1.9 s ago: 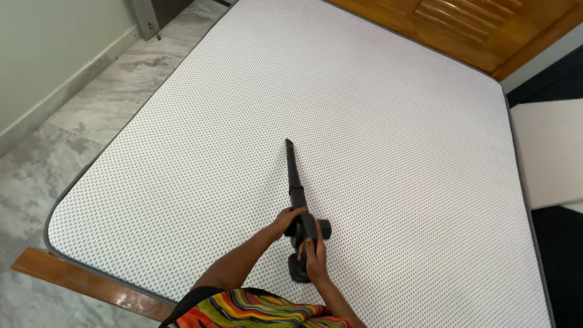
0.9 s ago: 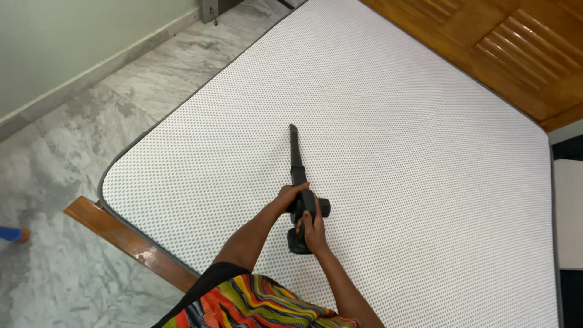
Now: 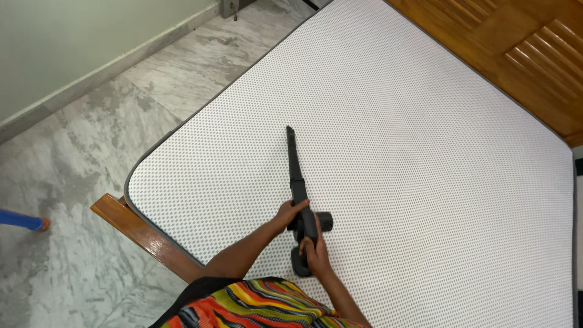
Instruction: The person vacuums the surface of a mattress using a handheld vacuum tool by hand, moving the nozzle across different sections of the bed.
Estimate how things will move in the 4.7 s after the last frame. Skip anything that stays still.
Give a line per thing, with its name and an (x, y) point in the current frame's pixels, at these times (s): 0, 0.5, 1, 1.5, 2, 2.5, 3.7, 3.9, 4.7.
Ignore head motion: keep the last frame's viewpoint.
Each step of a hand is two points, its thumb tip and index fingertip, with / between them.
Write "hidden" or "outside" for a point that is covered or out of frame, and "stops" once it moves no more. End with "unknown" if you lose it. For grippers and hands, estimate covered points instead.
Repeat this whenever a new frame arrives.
black handheld vacuum cleaner: (302, 206) (297, 186) (285, 200) (283, 213) (281, 203) (274, 187) (256, 189) (263, 209) (260, 232)
left hand: (307, 201)/(302, 207) (301, 182)/(297, 193) (290, 195)/(287, 204) (287, 207)/(284, 211) (285, 197)/(283, 204) (277, 181)/(274, 189) (261, 185)/(258, 193) (269, 205)/(264, 211) (265, 226)/(262, 229)
right hand: (306, 236)/(314, 215) (302, 212)/(308, 193) (293, 229)/(298, 208) (293, 246)/(298, 221) (289, 235)/(294, 210) (283, 215)/(287, 193) (271, 219)/(272, 196) (281, 243)/(281, 218) (281, 267)/(274, 250)

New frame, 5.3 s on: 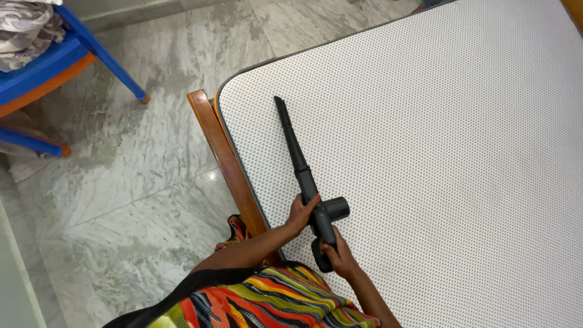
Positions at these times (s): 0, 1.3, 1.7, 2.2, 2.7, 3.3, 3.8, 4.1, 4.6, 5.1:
black handheld vacuum cleaner: (310, 193) (303, 201) (296, 189) (293, 186) (304, 199) (306, 207) (329, 231) (347, 244) (346, 234) (354, 221)
left hand: (318, 193)/(313, 193) (314, 207)/(306, 205) (307, 193)/(299, 192) (304, 193)/(297, 192) (316, 207)/(306, 202) (318, 218)/(308, 210) (341, 248)/(330, 233) (357, 262)/(349, 248) (354, 250)/(345, 235) (360, 236)/(352, 225)
right hand: (322, 238)/(320, 223) (326, 254)/(318, 234) (316, 237)/(311, 219) (312, 234)/(309, 223) (325, 254)/(320, 238) (330, 267)/(323, 246) (352, 301)/(345, 283) (366, 320)/(359, 301) (353, 302)/(352, 284) (351, 283)/(354, 266)

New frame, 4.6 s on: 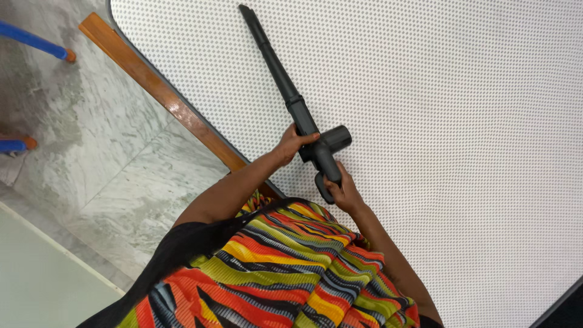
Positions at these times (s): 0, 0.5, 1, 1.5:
black handheld vacuum cleaner: (304, 122) (307, 105) (313, 99) (315, 98)
left hand: (319, 135)/(309, 124) (320, 118)/(312, 111) (323, 112)/(315, 102) (321, 108)/(316, 101)
right hand: (326, 182)/(324, 167) (319, 166)/(320, 150) (314, 162)/(317, 148) (302, 157)/(313, 141)

